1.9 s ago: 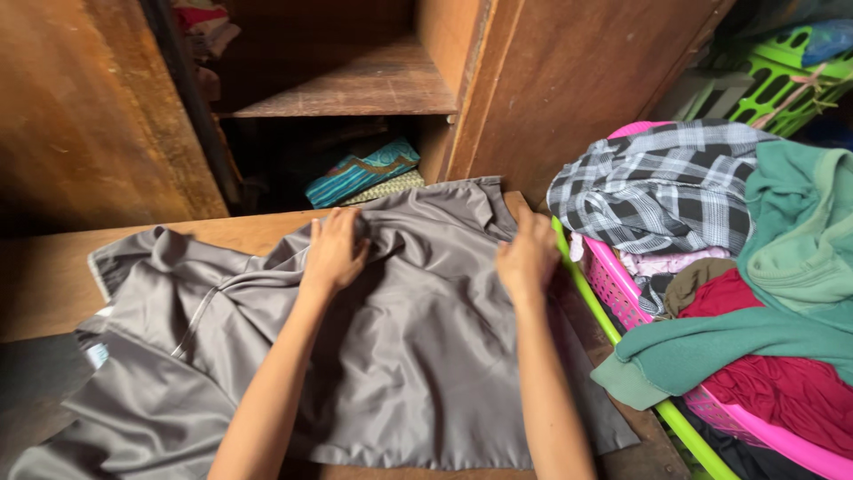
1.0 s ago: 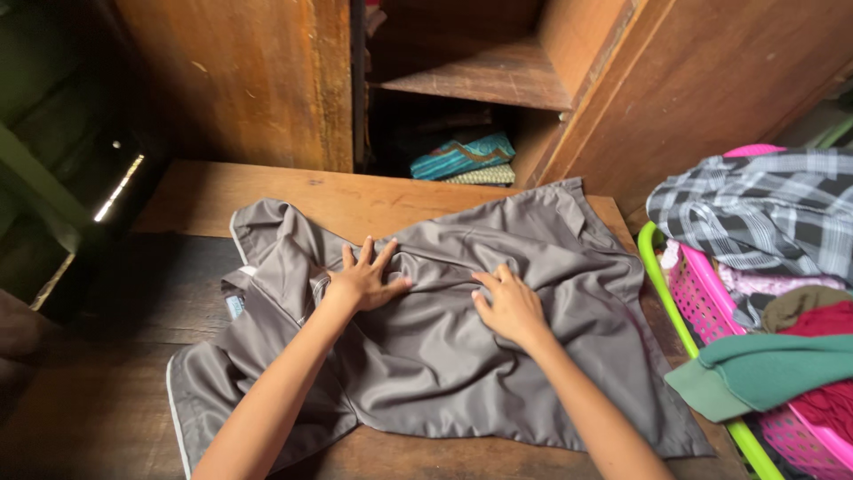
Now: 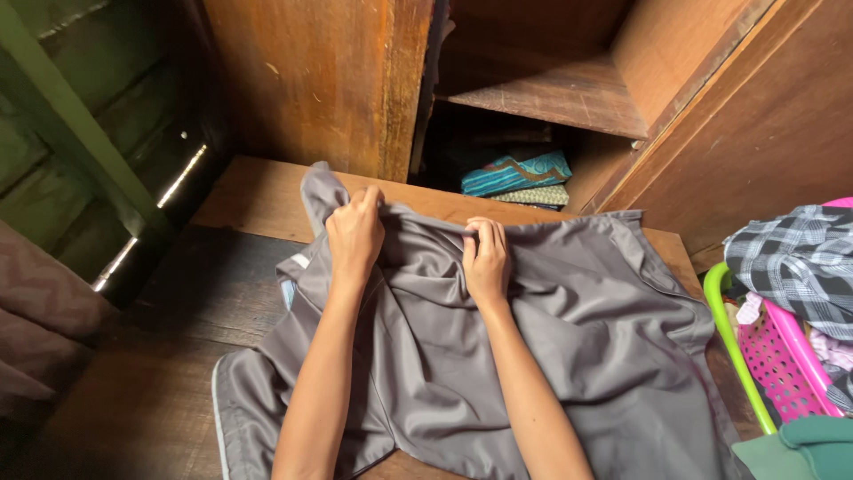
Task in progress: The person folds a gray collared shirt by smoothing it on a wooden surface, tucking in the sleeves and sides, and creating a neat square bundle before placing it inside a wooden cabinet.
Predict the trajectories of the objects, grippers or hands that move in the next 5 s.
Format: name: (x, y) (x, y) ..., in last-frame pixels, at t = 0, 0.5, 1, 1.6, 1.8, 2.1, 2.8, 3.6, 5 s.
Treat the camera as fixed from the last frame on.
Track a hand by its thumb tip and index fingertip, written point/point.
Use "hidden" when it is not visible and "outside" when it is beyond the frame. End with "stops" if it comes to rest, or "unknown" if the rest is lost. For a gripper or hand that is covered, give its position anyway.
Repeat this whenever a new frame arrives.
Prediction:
gray satin collared shirt: (460, 340) (463, 340) (468, 330) (478, 328) (472, 330) (473, 340) (466, 344) (470, 331) (456, 313)
left hand: (368, 209)/(375, 203) (366, 244)/(361, 231) (360, 230)/(363, 229) (401, 189)/(404, 168) (374, 207)/(374, 183) (341, 237)/(311, 227) (332, 251)/(314, 246) (316, 258)/(300, 251) (266, 289)/(237, 313)
right hand: (468, 236)/(469, 233) (445, 256)/(456, 258) (454, 211)/(455, 213) (455, 222)/(459, 219) (440, 220)/(443, 213) (409, 250)/(407, 228) (395, 230)/(413, 211) (352, 232)/(341, 212) (309, 268)/(306, 266)

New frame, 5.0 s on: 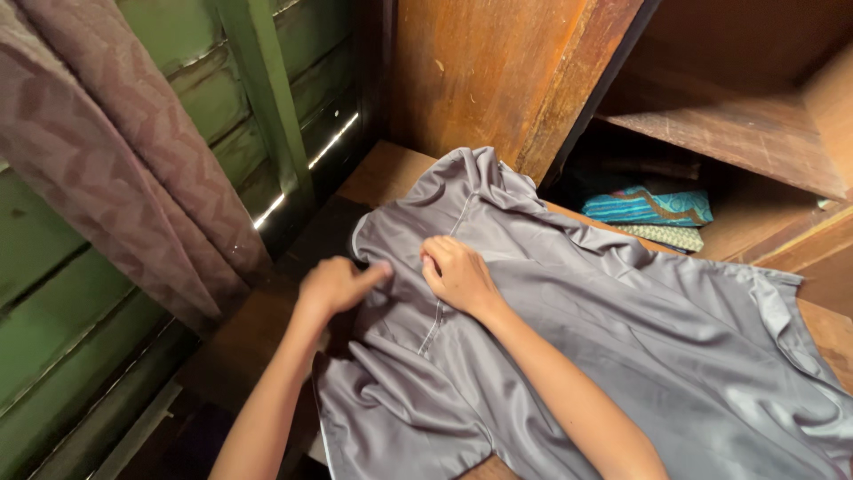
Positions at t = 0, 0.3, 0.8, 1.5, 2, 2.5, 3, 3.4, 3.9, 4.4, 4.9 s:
gray satin collared shirt: (560, 340) (562, 348) (560, 363) (554, 352) (564, 360) (565, 377) (570, 378) (562, 373) (556, 358) (549, 341) (532, 334)
left hand: (381, 266)/(350, 281) (353, 287)/(339, 283) (364, 272)/(339, 287) (357, 245)/(331, 241) (340, 310)/(327, 293) outside/(470, 463) (372, 411)/(380, 405) outside/(528, 459) outside/(581, 479) outside/(666, 421) (750, 434)/(745, 416)
right hand: (430, 257)/(427, 255) (439, 289)/(428, 271) (410, 342)/(404, 325) (367, 379)/(360, 376) (474, 405)/(475, 348) outside/(515, 461) outside outside outside outside/(725, 457) (794, 419)/(811, 426)

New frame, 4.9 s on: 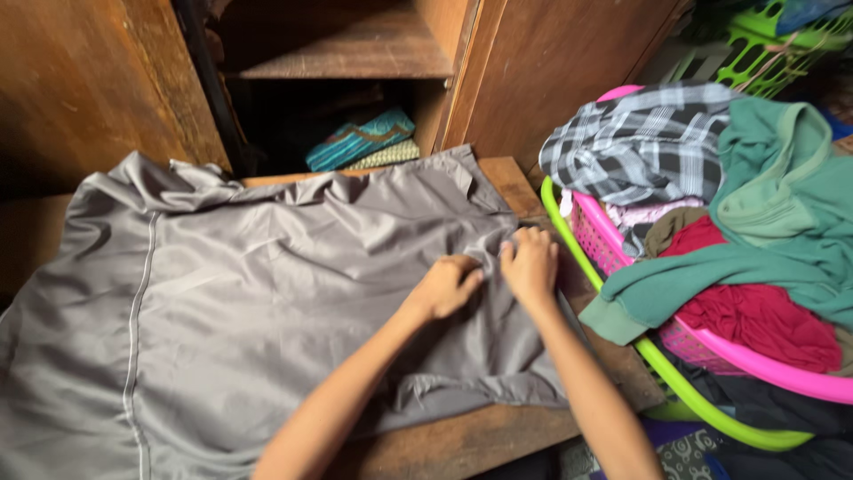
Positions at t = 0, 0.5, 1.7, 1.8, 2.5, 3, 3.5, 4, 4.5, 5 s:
gray satin collared shirt: (307, 307) (296, 315) (298, 312) (298, 312) (301, 315) (295, 307) (299, 300) (294, 302) (309, 306) (335, 286)
green sweatshirt: (780, 213) (780, 213) (780, 213) (780, 213) (780, 213) (780, 213) (780, 213) (780, 213) (780, 213) (811, 214)
left hand: (483, 274)/(481, 262) (445, 248)/(449, 239) (475, 284)/(437, 224) (475, 284)/(438, 229) (459, 253)/(437, 235) (486, 244)/(482, 253) (547, 399)/(540, 308) (558, 396)/(545, 317) (557, 345)/(568, 303) (620, 300)/(609, 259)
right hand: (506, 243)/(516, 241) (522, 272)/(533, 265) (520, 227)/(531, 229) (524, 223)/(540, 233) (525, 238)/(537, 223) (544, 322)/(560, 315) (580, 351)/(595, 353) (575, 347)/(589, 346) (576, 351)/(585, 336) (662, 290)/(663, 257)

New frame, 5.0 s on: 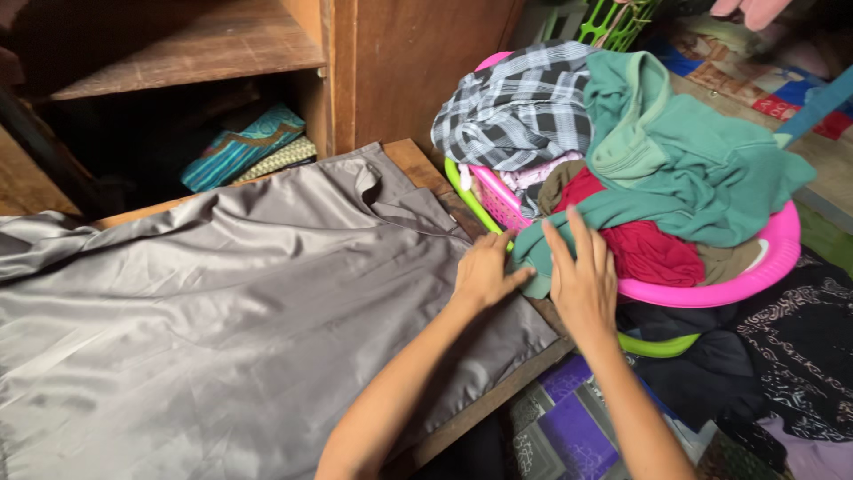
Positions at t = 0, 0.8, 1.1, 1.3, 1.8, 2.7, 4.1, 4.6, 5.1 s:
gray satin collared shirt: (233, 333) (233, 333) (233, 333) (233, 333) (233, 357) (226, 312) (230, 308) (236, 306) (238, 301)
green sweatshirt: (673, 160) (677, 170) (682, 166) (675, 164) (642, 166) stops
left hand: (527, 272)/(512, 234) (550, 218)/(552, 198) (548, 216)/(545, 199) (515, 219)/(510, 186) (364, 293)/(350, 253) (344, 207)/(349, 197) (311, 171)/(309, 165) (347, 188)/(342, 169) (349, 186)/(329, 152)
right hand: (554, 257)/(548, 225) (563, 216)/(565, 193) (561, 213)/(564, 194) (566, 217)/(565, 190) (406, 301)/(404, 263) (377, 180)/(383, 180) (407, 181)/(414, 170) (385, 182)/(395, 155) (383, 162)/(392, 158)

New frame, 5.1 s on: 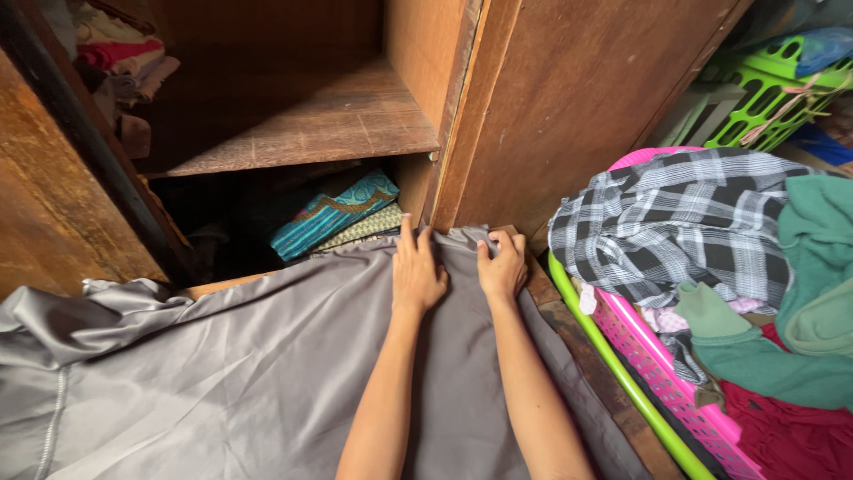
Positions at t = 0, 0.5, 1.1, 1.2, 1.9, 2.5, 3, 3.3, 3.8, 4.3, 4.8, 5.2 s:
gray satin collared shirt: (300, 380) (307, 383) (285, 421) (289, 434) (295, 454) (277, 443) (267, 438) (259, 439) (259, 440) (223, 469) (267, 454) (264, 469)
left hand: (440, 270)/(423, 231) (442, 275)/(430, 250) (293, 310)/(287, 293) (250, 329)/(226, 307) (160, 381)/(118, 353) (2, 396)/outside outside outside (5, 405)/(4, 381) outside outside outside
right hand: (480, 243)/(490, 240) (481, 242)/(496, 227) (395, 288)/(396, 263) (394, 289)/(393, 261) (190, 373)/(185, 340) (179, 373)/(163, 336) (162, 315)/(177, 289) (218, 277)/(229, 267) (103, 372)/(113, 342) (178, 258)/(186, 250) (50, 417)/(55, 406) (34, 470)/(49, 429)

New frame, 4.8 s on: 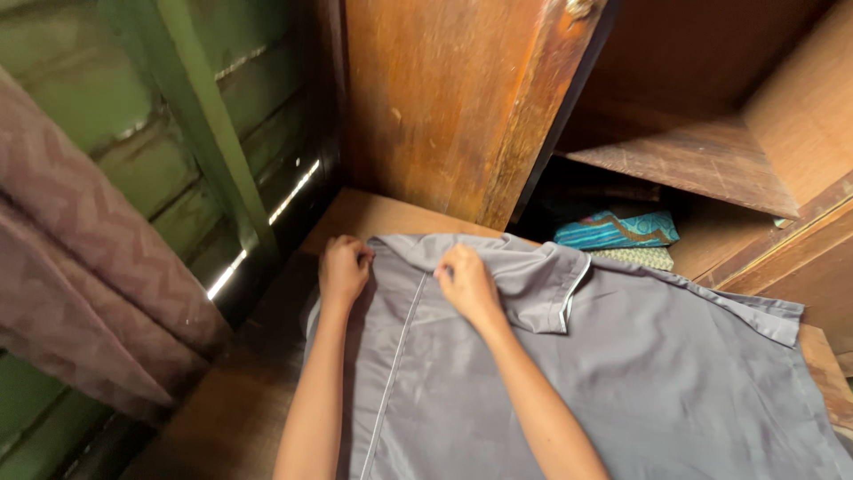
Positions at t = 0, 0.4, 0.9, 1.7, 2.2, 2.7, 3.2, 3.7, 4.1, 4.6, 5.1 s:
gray satin collared shirt: (546, 380) (543, 389) (546, 394) (550, 410) (542, 420) (530, 414) (527, 426) (535, 427) (529, 419) (522, 417) (522, 417)
left hand: (368, 257)/(369, 257) (359, 256)/(363, 242) (372, 271)/(379, 263) (373, 260)/(374, 246) (532, 343)/(530, 328) (526, 328)/(530, 313) (529, 332)/(547, 304) (532, 332)/(556, 320) (570, 337)/(581, 325) (570, 328)/(575, 324) (609, 360)/(616, 350)
right hand: (439, 272)/(444, 267) (423, 297)/(435, 279) (444, 336)/(450, 313) (489, 351)/(483, 334) (546, 339)/(559, 323) (559, 341)/(562, 318) (582, 326)/(586, 322) (625, 342)/(622, 327) (652, 350)/(652, 336) (688, 356)/(695, 347) (703, 383)/(708, 370)

